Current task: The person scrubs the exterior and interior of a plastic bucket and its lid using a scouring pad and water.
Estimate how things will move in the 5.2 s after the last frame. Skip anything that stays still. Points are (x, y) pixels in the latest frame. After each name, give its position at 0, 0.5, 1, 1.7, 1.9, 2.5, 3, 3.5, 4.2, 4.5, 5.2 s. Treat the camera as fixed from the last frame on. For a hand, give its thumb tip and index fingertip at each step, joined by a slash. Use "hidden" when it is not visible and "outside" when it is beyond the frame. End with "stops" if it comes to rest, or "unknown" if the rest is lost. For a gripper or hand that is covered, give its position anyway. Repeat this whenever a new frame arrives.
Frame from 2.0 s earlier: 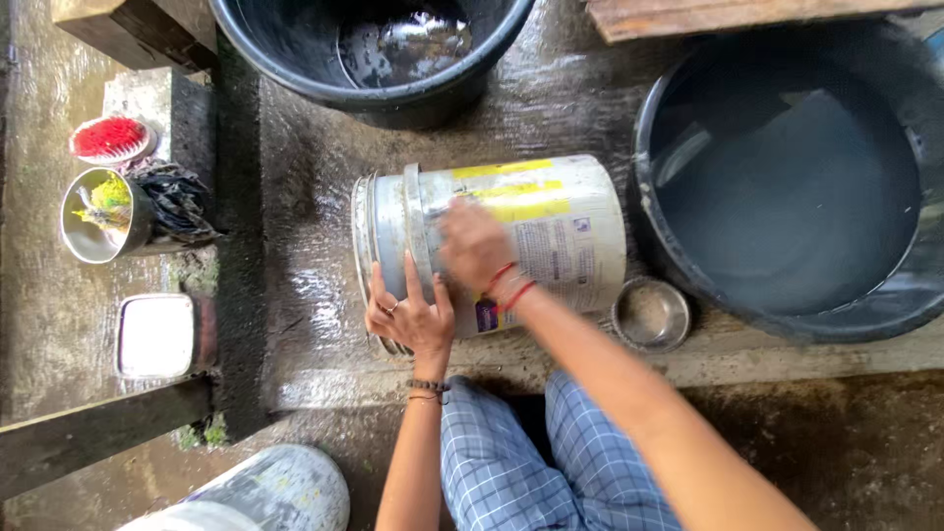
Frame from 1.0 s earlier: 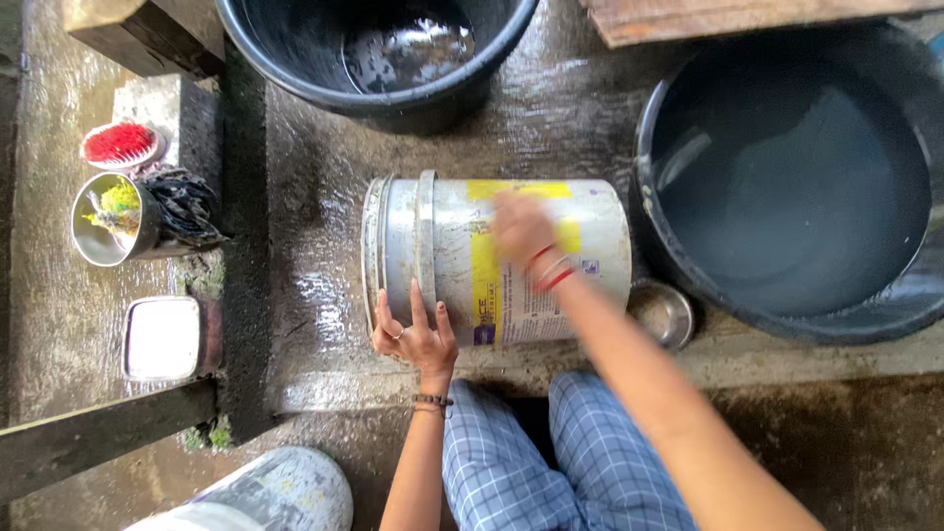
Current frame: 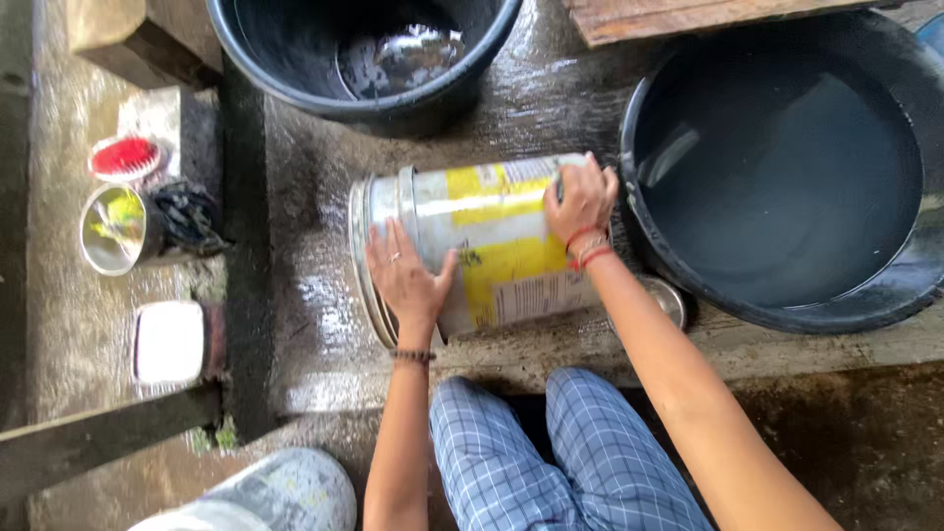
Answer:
white plastic paint bucket with yellow and purple label: (481, 248) (470, 246) (475, 245) (476, 247) (478, 252) (472, 252) (476, 243) (474, 245) (457, 239) stops
steel wool scouring pad: (559, 189) hidden hidden (481, 214) (479, 211) (482, 214) (479, 206) (477, 215) (572, 205) (558, 134) (587, 273)
left hand: (450, 254)/(394, 224) (418, 246)/(391, 219) (419, 241)/(392, 216) (419, 240)/(394, 212) (419, 236)/(392, 210) (417, 232)/(397, 201) (412, 221)/(391, 195) (452, 220)/(390, 199) (461, 220)/(396, 199) (467, 225)/(400, 199) (466, 228)/(400, 202)
right hand: (552, 185)/(560, 176) (530, 174)/(534, 179) (494, 188)/(492, 192) (480, 242)/(478, 223) (482, 235)/(479, 217) (482, 226)/(484, 208) (478, 226)/(477, 207) (477, 231)/(475, 214) (566, 211)/(568, 188) (555, 140)/(555, 123) (580, 264)/(582, 241)

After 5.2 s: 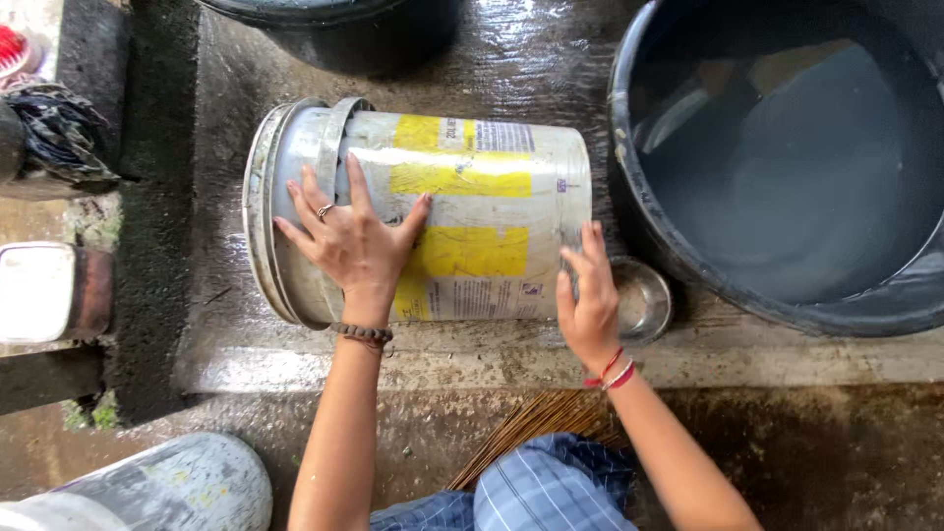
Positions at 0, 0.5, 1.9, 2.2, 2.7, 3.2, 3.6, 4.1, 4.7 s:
white plastic paint bucket with yellow and purple label: (420, 215) (417, 212) (437, 229) (444, 221) (430, 220) (428, 216) (429, 219) (435, 220) (449, 239)
steel wool scouring pad: (571, 267) hidden hidden hidden (376, 230) hidden hidden hidden hidden
left hand: (428, 197)/(349, 156) (433, 194)/(349, 148) (435, 294)/(344, 258) (427, 290)/(350, 255) (396, 260)/(329, 204) (390, 271)/(326, 211) (394, 273)/(328, 211) (410, 289)/(334, 226) (431, 320)/(360, 281)
right hand: (563, 254)/(569, 226) (562, 257)/(569, 227) (479, 112)/(491, 99) (387, 217)/(378, 194) (383, 206)/(381, 187) (445, 142)/(446, 143) (469, 175)/(469, 170) (386, 173)/(385, 170) (366, 196)/(355, 175)

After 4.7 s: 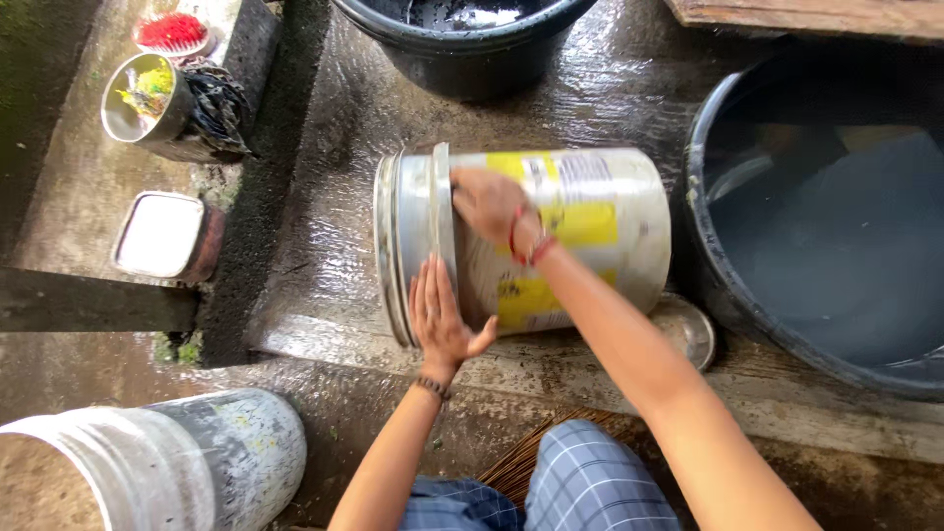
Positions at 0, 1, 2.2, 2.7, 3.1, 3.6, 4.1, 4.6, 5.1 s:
white plastic paint bucket with yellow and purple label: (521, 242) (524, 229) (523, 239) (526, 237) (535, 247) (524, 243) (526, 249) (466, 223) (416, 216)
steel wool scouring pad: hidden hidden hidden hidden hidden hidden (660, 220) (686, 213) (575, 252)
left hand: (491, 311)/(438, 264) (463, 204)/(431, 176) (475, 238)/(434, 202) (488, 242)/(434, 199) (511, 279)/(449, 236) (494, 239)/(439, 202) (465, 216)/(441, 182) (384, 195)/(371, 170) (258, 245)/(244, 231)
right hand: (457, 194)/(450, 177) (592, 125)/(595, 122) (566, 145)/(568, 152) (584, 169)/(579, 161) (509, 162)/(504, 156) (554, 257)/(536, 242) (646, 216)/(654, 196) (699, 196)/(697, 183) (570, 200)/(553, 204)

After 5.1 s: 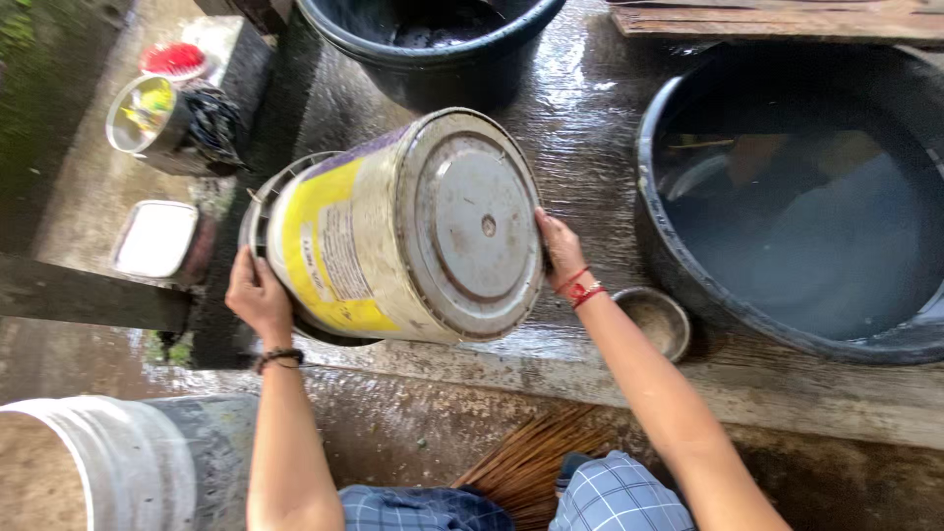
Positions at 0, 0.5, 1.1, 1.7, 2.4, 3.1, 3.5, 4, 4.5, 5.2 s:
white plastic paint bucket with yellow and purple label: (401, 232) (483, 194) (505, 130) (496, 186) (522, 178) (535, 177) (539, 178) (537, 171) (543, 171) (547, 176)
steel wool scouring pad: (544, 257) (644, 166) (648, 40) (612, 168) (674, 209) (645, 324) (644, 333) stops
left hand: (255, 259)/(244, 246) (348, 230)/(345, 212) (401, 239)/(399, 222) (407, 216)/(409, 199) (505, 145)/(485, 100) (534, 141)/(500, 95) (546, 140)/(517, 91) (534, 131)/(517, 83) (541, 137)/(525, 90) (533, 138)/(518, 98)
right hand: (544, 215)/(529, 220) (614, 151)/(625, 152) (616, 48)/(636, 33) (578, 158)/(607, 147) (709, 183)/(707, 180) (663, 303)/(664, 301) (824, 171)/(800, 176) (807, 104)/(781, 103) (714, 115)/(677, 114) (641, 344)/(644, 324)

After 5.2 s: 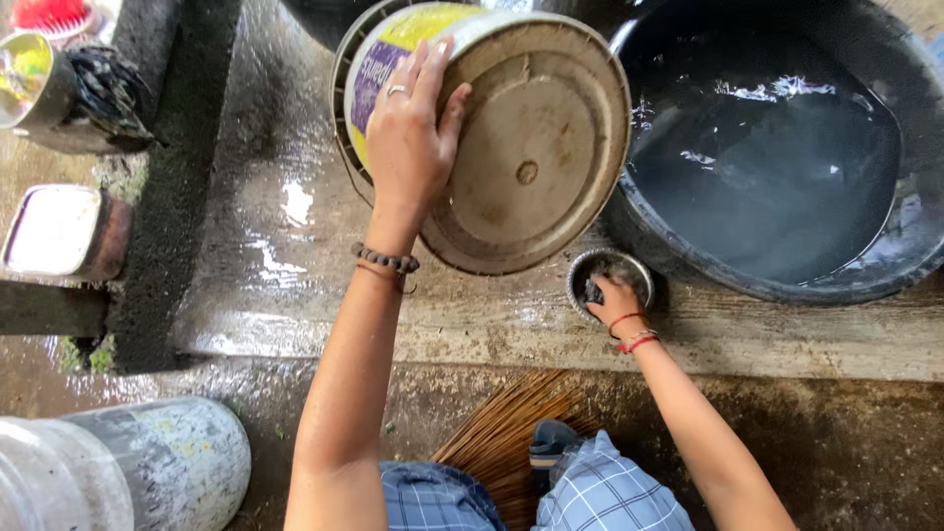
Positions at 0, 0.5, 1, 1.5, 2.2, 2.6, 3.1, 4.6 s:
steel wool scouring pad: (594, 291) (606, 282) (562, 128) (475, 104) (472, 85) (476, 95) (481, 109) (495, 90)
left hand: (465, 86)/(444, 35) (460, 96)/(442, 39) (461, 85)/(449, 25) (461, 85)/(457, 31) (457, 81)/(465, 33) (449, 85)/(459, 39) (463, 83)/(468, 37) (460, 79)/(466, 32)
right hand: (587, 300)/(590, 280) (595, 292)/(602, 265) (621, 95)/(627, 81) (473, 117)/(475, 84) (477, 131)/(472, 96) (495, 129)/(488, 87) (486, 121)/(492, 85) (512, 87)/(521, 64)

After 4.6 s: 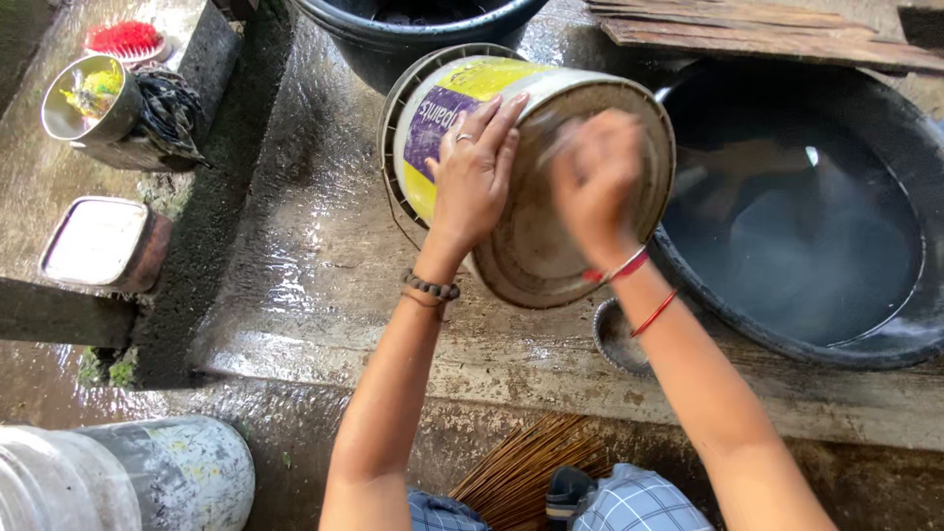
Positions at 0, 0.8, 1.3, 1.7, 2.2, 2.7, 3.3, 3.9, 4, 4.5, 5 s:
steel wool scouring pad: (563, 143) (556, 144) (551, 144) (525, 162) (567, 130) (615, 94) (615, 92) (549, 135) (535, 145) (475, 189) (488, 190)
left hand: (515, 134)/(524, 96) (499, 130)/(510, 93) (496, 137)/(507, 101) (501, 138)/(511, 100) (498, 138)/(508, 100) (503, 138)/(512, 101) (490, 140)/(501, 104) (498, 142)/(506, 105) (489, 140)/(498, 101) (454, 134)/(484, 96) (473, 138)/(479, 102)
right hand: (562, 143)/(572, 125) (521, 197)/(522, 189) (548, 139)/(554, 125) (528, 173)/(531, 163) (528, 138)/(533, 126) (587, 87)/(589, 93) (607, 98)/(611, 104) (556, 116)/(560, 112) (558, 115)/(561, 113) (481, 211)/(473, 195) (488, 215)/(493, 206)

